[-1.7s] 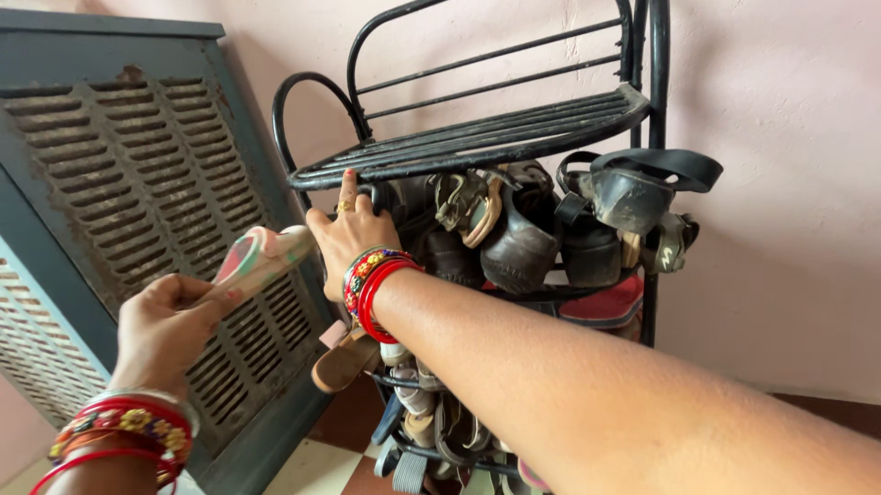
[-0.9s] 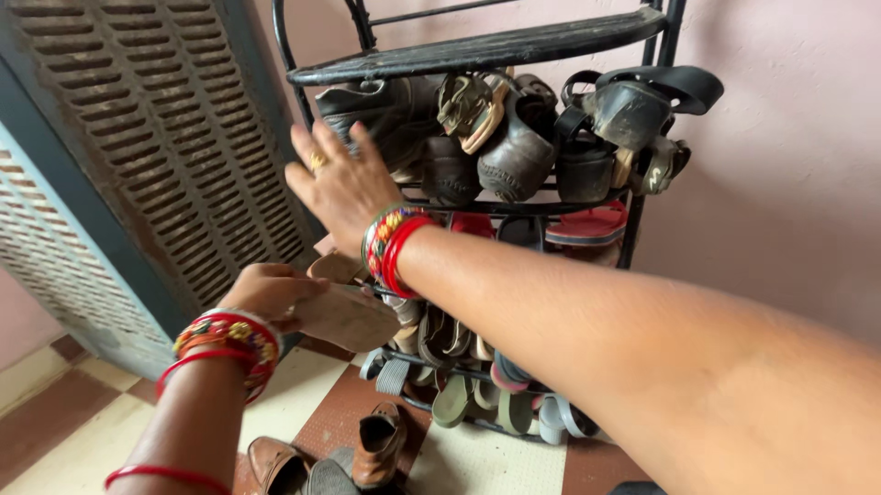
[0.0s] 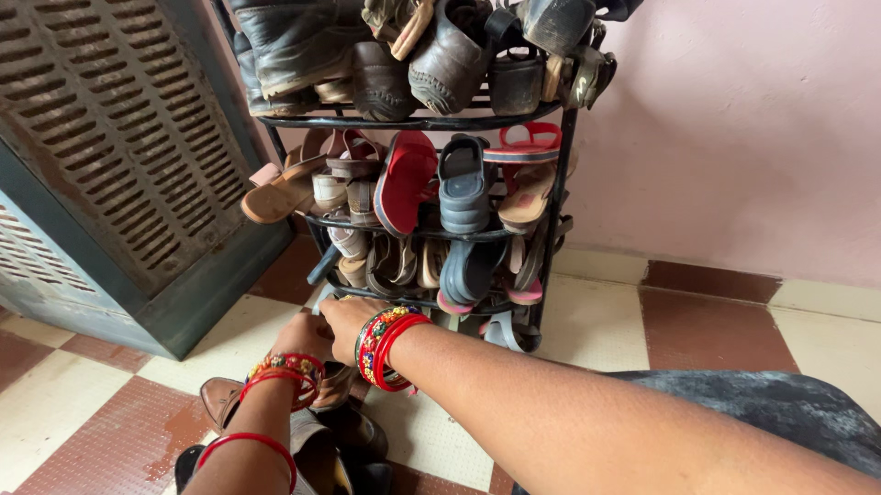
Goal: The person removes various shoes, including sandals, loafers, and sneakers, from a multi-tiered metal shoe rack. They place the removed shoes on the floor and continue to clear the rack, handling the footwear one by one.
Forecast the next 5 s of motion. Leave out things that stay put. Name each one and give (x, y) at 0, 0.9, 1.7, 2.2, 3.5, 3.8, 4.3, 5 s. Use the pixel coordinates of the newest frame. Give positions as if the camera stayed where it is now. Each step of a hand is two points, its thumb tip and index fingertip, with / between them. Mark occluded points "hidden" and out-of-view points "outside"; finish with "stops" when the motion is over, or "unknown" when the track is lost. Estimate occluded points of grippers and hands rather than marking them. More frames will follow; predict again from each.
black lace-up sneaker: (292, 25) (292, 25) outside (299, 2) (287, 45) (283, 52) (284, 45) (292, 19)
left hand: (335, 342)/(331, 332) (309, 218)/(310, 190) (281, 45)/outside (294, 44)/outside (250, 38)/(218, 18) (251, 40)/(220, 25) (284, 58)/(232, 20) (319, 56)/(277, 19)
right hand: (343, 341)/(329, 319) (326, 247)/(307, 222) (320, 93)/(292, 28) (320, 103)/(300, 20) (362, 117)/(349, 66) (362, 100)/(340, 54) (375, 63)/outside (366, 68)/outside

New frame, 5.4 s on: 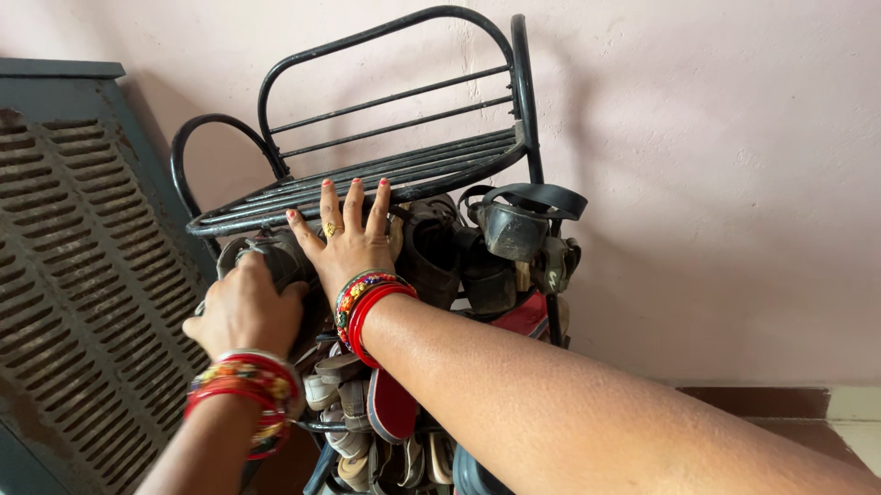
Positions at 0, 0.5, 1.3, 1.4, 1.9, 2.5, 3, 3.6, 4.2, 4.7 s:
black lace-up sneaker: (273, 265) (245, 295) (188, 392) (187, 389) (103, 474) outside outside outside outside outside
left hand: (300, 295)/(261, 277) (267, 312)/(222, 280) (236, 361)/(183, 344) (239, 345)/(186, 325) (196, 338)/(147, 304) (121, 448)/(53, 448) outside outside outside outside
right hand: (336, 279)/(287, 209) (347, 286)/(286, 207) (336, 289)/(285, 220) (330, 302)/(287, 233) (328, 357)/(268, 238) (226, 452)/(196, 325) outside outside outside outside

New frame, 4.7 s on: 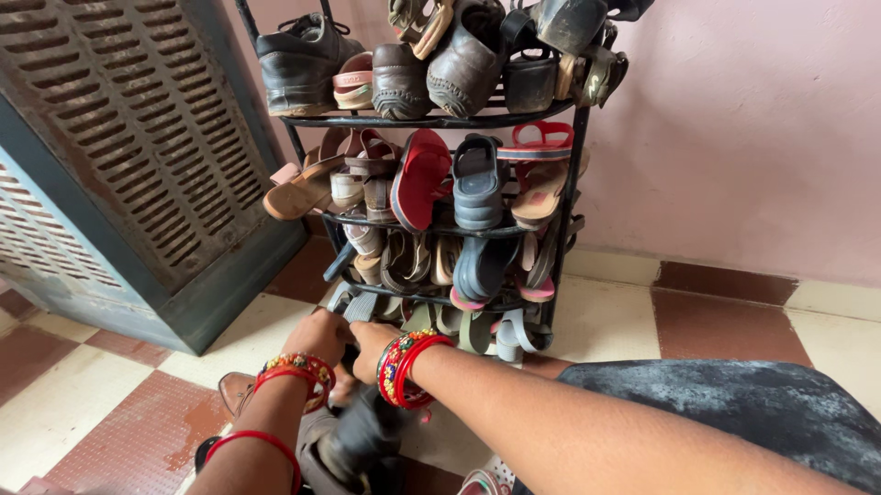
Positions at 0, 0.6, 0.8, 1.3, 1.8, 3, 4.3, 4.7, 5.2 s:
black lace-up sneaker: (304, 66) (304, 66) (304, 66) (304, 66) (304, 66) (331, 60) (294, 77) (251, 89) (203, 118)
left hand: (342, 333)/(351, 328) (354, 276)/(361, 265) (359, 266)/(369, 242) (373, 202)/(384, 167) (360, 136)/(365, 94) (329, 116)/(298, 46) (281, 115)/(253, 75) (254, 146)/(216, 111) (223, 176)/(175, 145)
right hand: (363, 369)/(356, 334) (360, 317)/(354, 287) (366, 304)/(360, 272) (391, 228)/(376, 198) (381, 149)/(371, 132) (342, 168)/(345, 145) (353, 177)/(344, 115) (342, 185)/(330, 122) (289, 213)/(277, 169)

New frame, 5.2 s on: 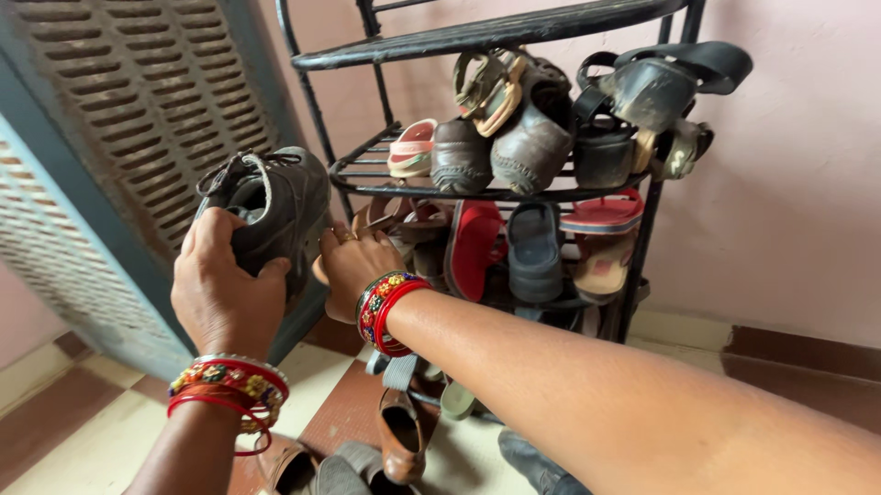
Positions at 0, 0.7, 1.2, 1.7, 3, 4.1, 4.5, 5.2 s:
black lace-up sneaker: (273, 213) (290, 425) (388, 478) outside outside stops
left hand: (283, 260)/(238, 231) (294, 391)/(261, 355) (378, 443)/(367, 403) (376, 484)/(392, 476) (422, 346)/(435, 318) (444, 189)/(436, 128) (415, 200)/(415, 140) (419, 201)/(421, 147)
right hand: (344, 291)/(334, 243) (325, 413)/(317, 378) (403, 456)/(386, 420) (427, 486)/(411, 440) (433, 396)/(428, 359) (475, 224)/(470, 192) (455, 220)/(449, 182) (458, 239)/(449, 219)

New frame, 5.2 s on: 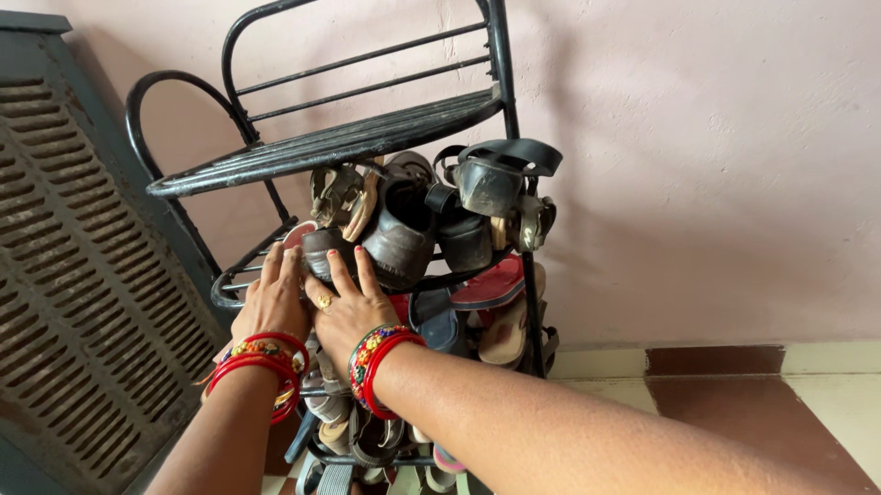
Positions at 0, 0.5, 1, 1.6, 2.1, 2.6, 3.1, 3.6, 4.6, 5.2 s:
pink and white clog: (296, 239) (296, 239) (296, 229) (279, 222) (236, 329) outside outside outside hidden hidden
left hand: (301, 299)/(294, 245) (302, 291)/(297, 242) (304, 278)/(300, 237) (280, 242)/(270, 244) (230, 336)/(221, 339) outside outside outside (351, 444)/(358, 410) (358, 339)/(365, 291)
right hand: (341, 336)/(331, 315) (348, 337)/(326, 307) (355, 344)/(319, 314) (355, 344)/(335, 319) (326, 397)/(310, 367) outside outside outside outside/(370, 463) (392, 374)/(376, 331)

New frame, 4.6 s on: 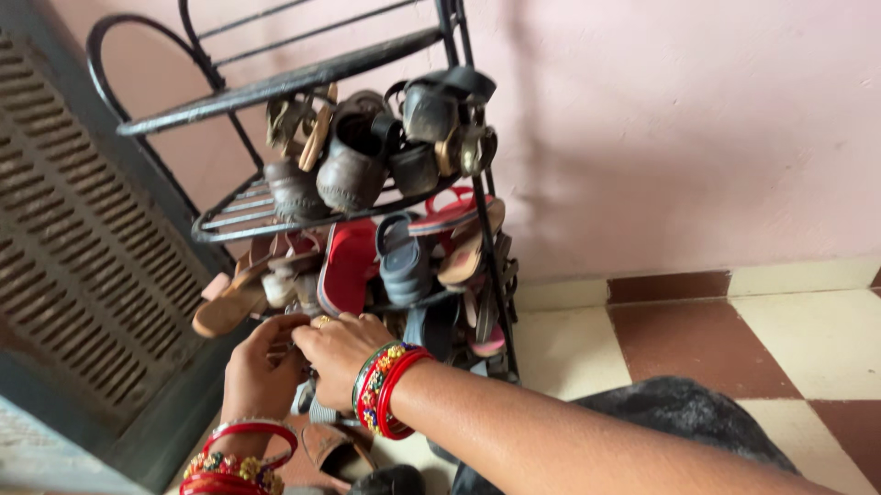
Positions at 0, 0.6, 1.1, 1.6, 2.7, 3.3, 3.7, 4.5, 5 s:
pair of olive strappy sandals: (300, 128) (300, 128) (300, 128) (282, 143) (288, 127) (276, 143) (262, 164) (219, 188) (162, 235)
left hand: (301, 343)/(307, 318) (299, 254)/(303, 215) (304, 183)/(296, 146) (287, 174)/(256, 125) (297, 165)/(314, 131) (261, 180)/(281, 147) (237, 209)/(265, 179) (217, 273)/(225, 239) (167, 329)/(177, 290)
right hand: (322, 377)/(312, 350) (324, 276)/(312, 244) (338, 199)/(321, 163) (340, 210)/(316, 155) (343, 197)/(317, 164) (335, 200)/(312, 158) (333, 201)/(307, 153) (329, 219)/(293, 156) (230, 304)/(205, 243)

